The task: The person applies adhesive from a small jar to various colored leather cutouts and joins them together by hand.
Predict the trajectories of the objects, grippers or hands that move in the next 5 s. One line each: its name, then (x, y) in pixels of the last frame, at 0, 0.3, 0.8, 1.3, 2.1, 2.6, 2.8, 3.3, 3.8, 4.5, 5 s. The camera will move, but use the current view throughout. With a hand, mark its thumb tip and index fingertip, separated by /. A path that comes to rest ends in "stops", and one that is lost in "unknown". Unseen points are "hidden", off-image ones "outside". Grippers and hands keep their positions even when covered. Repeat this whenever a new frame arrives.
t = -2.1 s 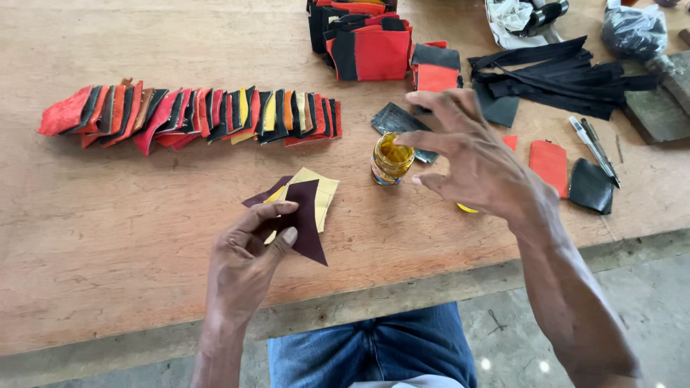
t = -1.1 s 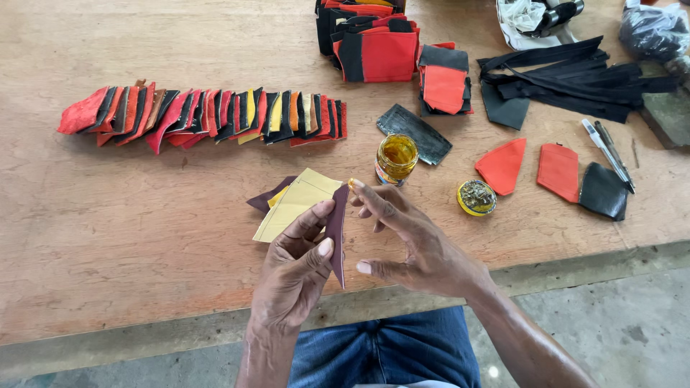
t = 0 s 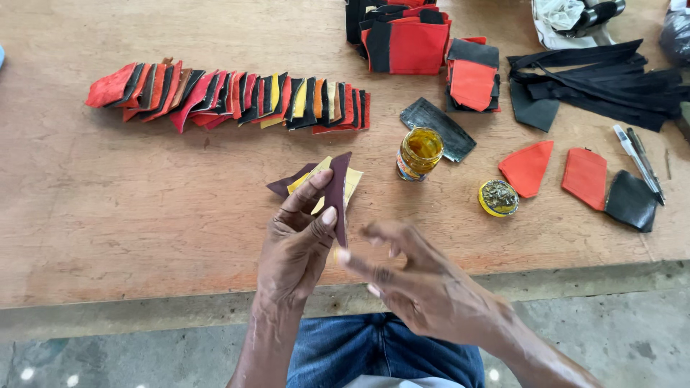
dark purple leather piece: (337, 194) (343, 200) (351, 217) (322, 191) (65, 76) (109, 78) (102, 82) stops
cream leather piece: (320, 181) (320, 181) (320, 181) (320, 181) (320, 181) (320, 181) (320, 181) (323, 189) (355, 226) (343, 202) (334, 205)
left hand: (332, 215)/(327, 176) (336, 220)/(332, 182) (345, 234)/(344, 192) (322, 211)/(309, 163) (62, 83)/(49, 68) (102, 91)/(95, 81) (112, 83)/(95, 66) (318, 210)/(302, 174) (332, 225)/(310, 197) (332, 220)/(329, 200) (333, 225)/(334, 187)
right hand: (374, 290)/(338, 258) (397, 259)/(349, 232) (403, 184)/(387, 135) (369, 268)/(331, 247) (389, 250)/(379, 213) (385, 242)/(375, 210) (386, 237)/(380, 200) (436, 194)/(420, 150) (453, 185)/(433, 140) (426, 225)/(442, 173) (364, 273)/(371, 183)

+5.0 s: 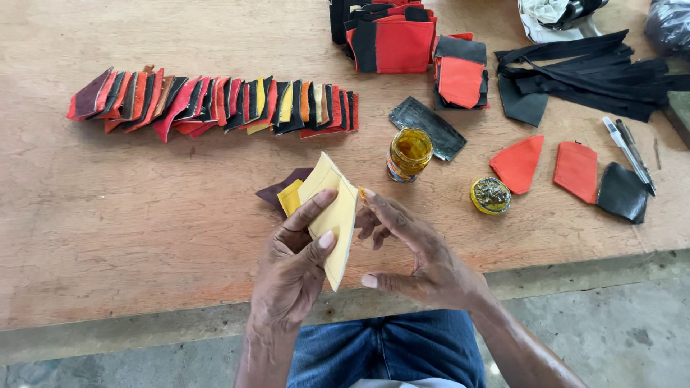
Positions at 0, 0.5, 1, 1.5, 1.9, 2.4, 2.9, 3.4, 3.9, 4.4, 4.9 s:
cream leather piece: (330, 216) (324, 213) (311, 205) (302, 202) (318, 223) (305, 212) (156, 218) (46, 166) (43, 90) (71, 105) (61, 99)
left hand: (330, 235)/(329, 194) (327, 233)/(324, 189) (314, 216)/(311, 180) (307, 213)/(303, 179) (325, 239)/(320, 194) (313, 227)/(306, 187) (175, 216)/(163, 193) (50, 165)/(27, 157) (48, 75)/(42, 62) (84, 95)/(82, 77) (298, 203)/(277, 174)
right hand: (363, 284)/(367, 191) (359, 290)/(349, 208) (365, 267)/(343, 251) (364, 285)/(327, 266) (376, 217)/(339, 175) (356, 249)/(331, 208) (372, 272)/(358, 232) (374, 273)/(366, 231) (379, 271)/(366, 237) (377, 265)/(364, 233) (423, 203)/(421, 150)

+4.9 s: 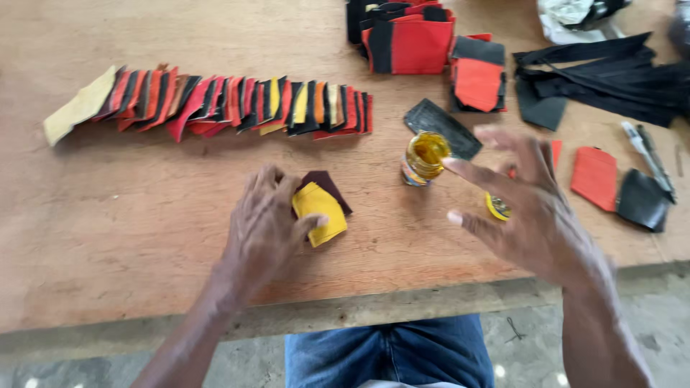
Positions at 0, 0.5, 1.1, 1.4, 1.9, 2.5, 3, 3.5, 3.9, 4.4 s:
yellow leather piece: (320, 212) (348, 229) (364, 234) (375, 247) (375, 249) (359, 225) (355, 222) (383, 264) (359, 243) (216, 191)
left hand: (317, 214)/(297, 185) (329, 238)/(315, 212) (343, 242)/(344, 208) (353, 251)/(353, 212) (353, 248)/(352, 208) (340, 231)/(334, 196) (335, 224)/(328, 191) (359, 257)/(358, 216) (339, 240)/(335, 201) (224, 213)/(200, 206)
right hand: (450, 220)/(450, 166) (441, 205)/(429, 169) (491, 200)/(517, 161) (400, 306)/(392, 198) (395, 316)/(377, 208) (399, 276)/(369, 248) (404, 288)/(353, 274) (409, 223)/(367, 192) (381, 261)/(357, 223) (391, 273)/(374, 239)

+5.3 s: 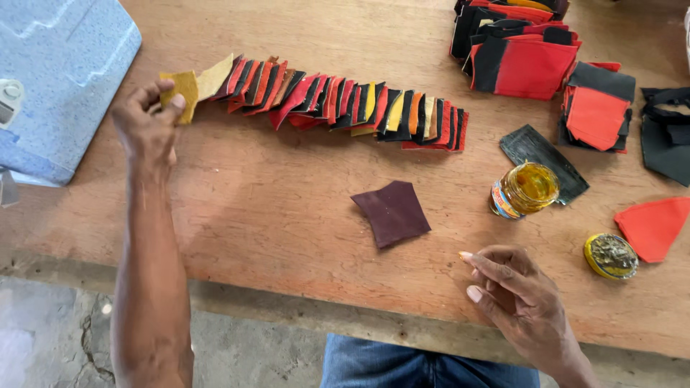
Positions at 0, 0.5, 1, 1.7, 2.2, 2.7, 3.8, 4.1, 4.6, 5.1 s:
yellow leather piece: (181, 94) (212, 77) (224, 86) stops
dark purple leather piece: (391, 213) (391, 213) (419, 210) (414, 251) (447, 245) (458, 251) (453, 225) (458, 232) (472, 255) (464, 247)
left hand: (180, 98)/(171, 83) (209, 79)/(203, 68) (409, 218)/(416, 173) (403, 274)/(405, 242) (434, 258)/(433, 221) (441, 267)/(443, 223) (437, 247)/(432, 197) (438, 251)/(436, 202) (446, 273)/(448, 221) (437, 266)/(438, 217)
right hand: (472, 294)/(467, 256) (469, 283)/(466, 248) (534, 262)/(545, 205) (564, 224)/(550, 181) (535, 299)/(557, 223) (476, 311)/(488, 217) (473, 322)/(451, 287) (478, 301)/(458, 259) (495, 238)/(486, 186) (487, 247)/(474, 214)

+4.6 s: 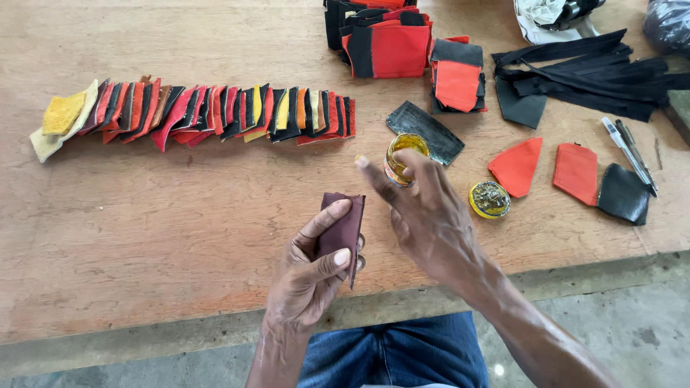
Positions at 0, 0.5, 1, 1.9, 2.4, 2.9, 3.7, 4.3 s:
dark purple leather piece: (342, 234) (334, 228) (305, 204) outside (70, 106) hidden hidden (95, 119)
small glass glue jar: (405, 158) (405, 158) (405, 158) (405, 158) (405, 158) (405, 158) (393, 197) (377, 269)
yellow glue-crusted jar lid: (489, 199) (489, 199) (489, 199) (489, 199) (489, 199) (489, 199) (498, 217) (400, 253)
left hand: (348, 256)/(346, 207) (341, 251)/(338, 205) (306, 227)/(270, 169) outside (83, 123)/(73, 112) unknown
right hand: (393, 213)/(368, 168) (385, 223)/(359, 196) (384, 298)/(343, 293) (382, 273)/(370, 241) (380, 267)/(366, 236) (435, 227)/(452, 181) (476, 230)/(512, 163) (407, 290)/(394, 191)

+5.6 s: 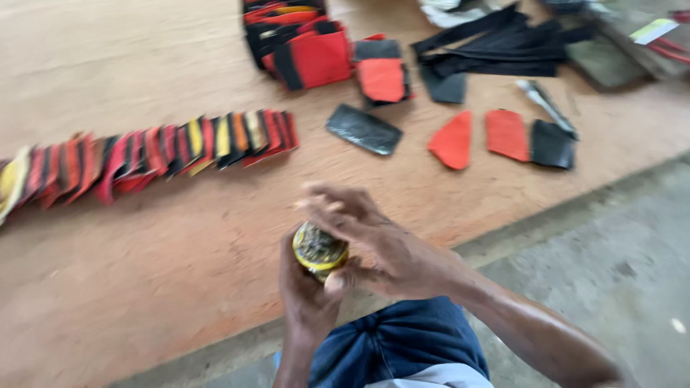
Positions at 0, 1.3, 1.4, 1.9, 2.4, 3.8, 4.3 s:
small glass glue jar: (319, 262) (337, 237) (342, 242) (319, 263) (311, 257) (320, 242) (319, 242)
yellow glue-crusted jar lid: (320, 246) (337, 216) (346, 222) (328, 256) (314, 250) (321, 227) (318, 226)
left hand: (345, 276)/(313, 229) (353, 239)/(323, 202) (353, 245)/(333, 206) (339, 283)/(335, 232) (344, 267)/(321, 220) (337, 229)/(304, 214) (335, 229)/(302, 213)
right hand: (329, 289)/(302, 207) (369, 236)/(355, 223) (367, 244)/(356, 233) (351, 270)/(328, 255) (340, 276)/(316, 241) (339, 252)/(328, 209) (336, 257)/(334, 229)

